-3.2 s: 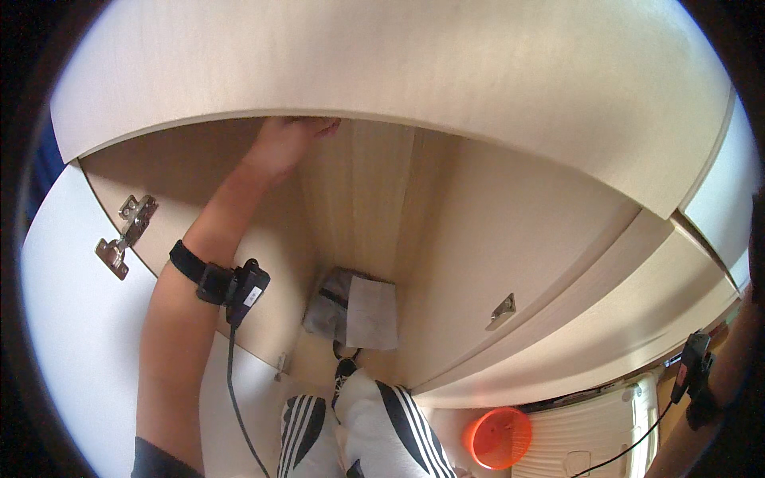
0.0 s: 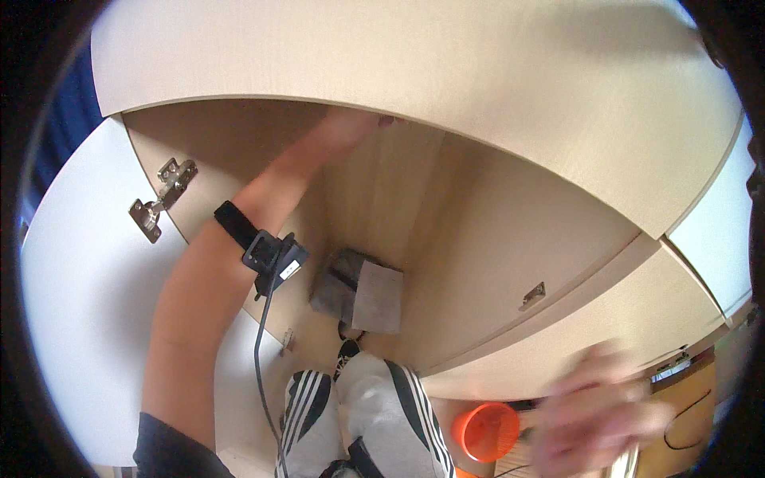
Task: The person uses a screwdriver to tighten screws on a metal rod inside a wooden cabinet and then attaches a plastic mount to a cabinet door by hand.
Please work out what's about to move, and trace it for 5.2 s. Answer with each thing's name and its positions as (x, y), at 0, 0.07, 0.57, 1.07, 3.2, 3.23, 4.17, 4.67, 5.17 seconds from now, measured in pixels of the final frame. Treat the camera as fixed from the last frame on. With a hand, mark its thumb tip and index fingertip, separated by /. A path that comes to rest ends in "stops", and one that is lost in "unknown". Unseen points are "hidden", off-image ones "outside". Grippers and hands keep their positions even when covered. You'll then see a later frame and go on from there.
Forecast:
left hand: (384, 92)/(385, 100) (384, 92)/(386, 98) (350, 79)/(352, 80) (347, 78)/(350, 77) (362, 103)/(365, 73) (361, 105)/(363, 75) (337, 88)/(350, 84) (350, 78)/(367, 74) (302, 124)/(310, 131)
right hand: (644, 406)/(644, 406) (460, 403)/(457, 390) unknown

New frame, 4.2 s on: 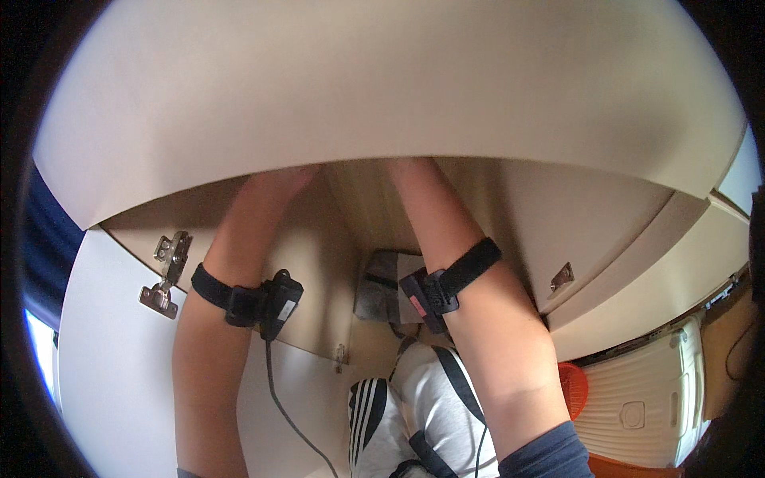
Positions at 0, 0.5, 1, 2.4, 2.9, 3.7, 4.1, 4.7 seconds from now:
black and yellow screwdriver: hidden hidden (305, 157) outside outside outside outside (347, 459)
left hand: (289, 113)/(302, 103) (297, 98)/(315, 86) (263, 164)/(277, 167) outside outside outside unknown

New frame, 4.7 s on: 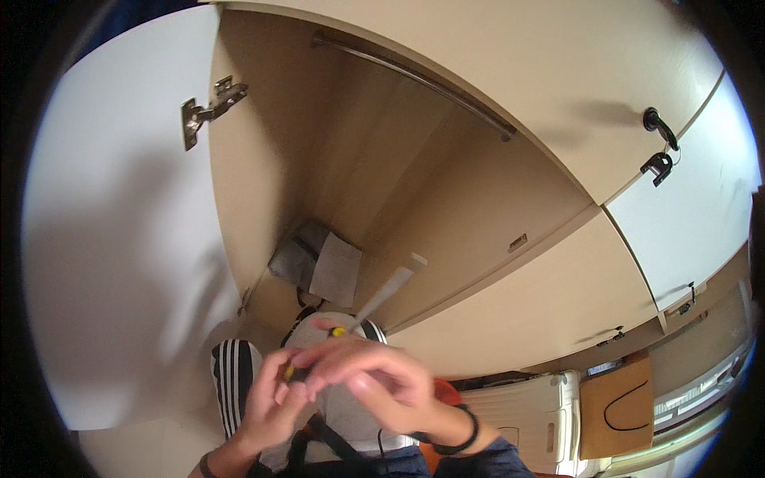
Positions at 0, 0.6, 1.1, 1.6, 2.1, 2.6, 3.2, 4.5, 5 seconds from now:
black and yellow screwdriver: (313, 356) (403, 118) (433, 125) (436, 126) (435, 130) (431, 133) (439, 122) stops
left hand: (302, 387)/(299, 354) (377, 121)/(388, 131) (407, 120)/(412, 134) (413, 121)/(418, 128) (409, 122)/(414, 132) (398, 123)/(408, 131) (418, 111)/(415, 116) (418, 97)/(415, 96) (412, 105)/(411, 105)
right hand: (353, 376)/(328, 378) (688, 200)/(706, 156) (682, 207)/(705, 158) (693, 217)/(703, 196) (700, 218)/(708, 197) (700, 213)/(707, 189) (700, 222)/(703, 203) (691, 214)/(703, 202) (703, 215)/(704, 203)

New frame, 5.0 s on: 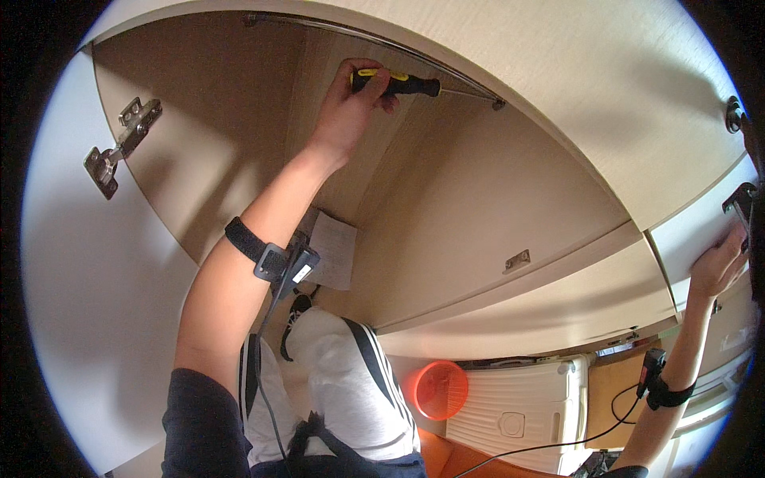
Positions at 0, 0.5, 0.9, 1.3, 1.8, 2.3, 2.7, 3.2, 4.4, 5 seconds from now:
black and yellow screwdriver: (417, 85) (415, 107) (416, 103) (417, 106) (417, 106) (423, 83) (414, 81) (418, 77) (427, 70) (421, 66)
left hand: (383, 73)/(384, 73) (383, 98)/(384, 102) (385, 102)/(382, 97) (386, 110)/(381, 100) (391, 117)/(383, 102) (401, 68)/(389, 77) (391, 70)/(377, 72) (394, 71)/(380, 74) (409, 62)/(386, 57) (407, 57)/(392, 60)

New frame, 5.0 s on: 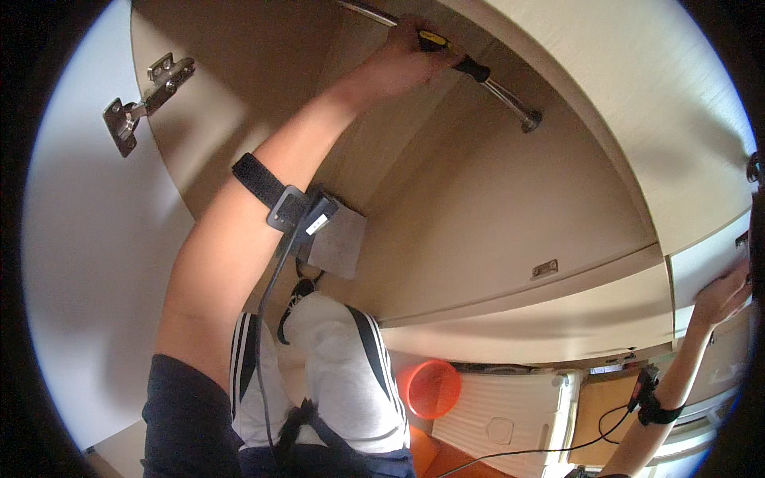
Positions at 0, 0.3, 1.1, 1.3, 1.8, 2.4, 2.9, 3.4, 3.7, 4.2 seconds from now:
black and yellow screwdriver: (466, 65) (467, 68) (462, 73) (464, 69) (458, 70) (462, 69) (450, 83) (452, 82) (457, 80) (461, 79)
left hand: (454, 53)/(437, 53) (456, 56)/(431, 54) (447, 63)/(432, 62) (447, 55)/(437, 54) (439, 57)/(422, 45) (449, 58)/(429, 58) (428, 76)/(415, 71) (423, 70)/(409, 48) (433, 71)/(419, 52) (432, 76)/(423, 51)

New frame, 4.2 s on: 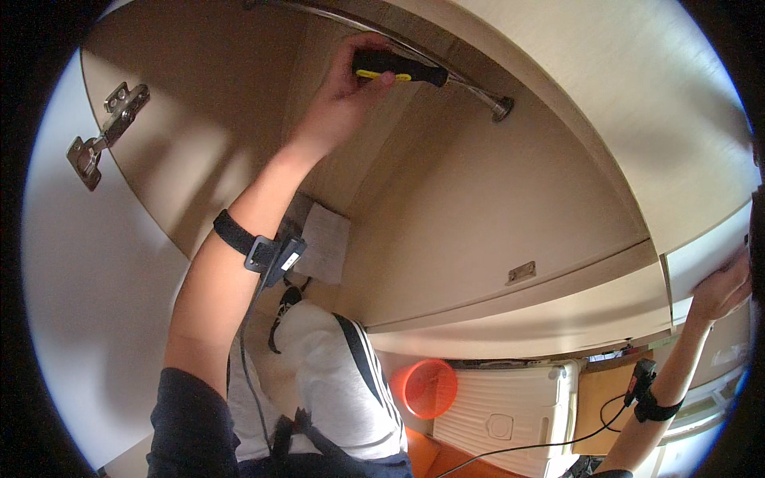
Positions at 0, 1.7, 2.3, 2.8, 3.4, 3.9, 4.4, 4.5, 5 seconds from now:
black and yellow screwdriver: (423, 73) (415, 112) (410, 109) (424, 119) (421, 120) (401, 121) (327, 140) (315, 149) (270, 198)
left hand: (390, 74)/(382, 48) (385, 97)/(380, 124) (373, 95)/(379, 107) (396, 115)/(393, 133) (403, 97)/(402, 124) (394, 101)/(390, 111) (306, 126)/(314, 146) (286, 138)/(296, 155) (244, 190)/(257, 210)
right hand: (746, 252)/(736, 230) (747, 246)/(736, 233) (749, 245)/(744, 228) (586, 409)/(595, 401) (488, 105)/(480, 91) (513, 92)/(502, 71) (510, 94)/(499, 71) (508, 100)/(498, 76) (491, 122)/(486, 114)

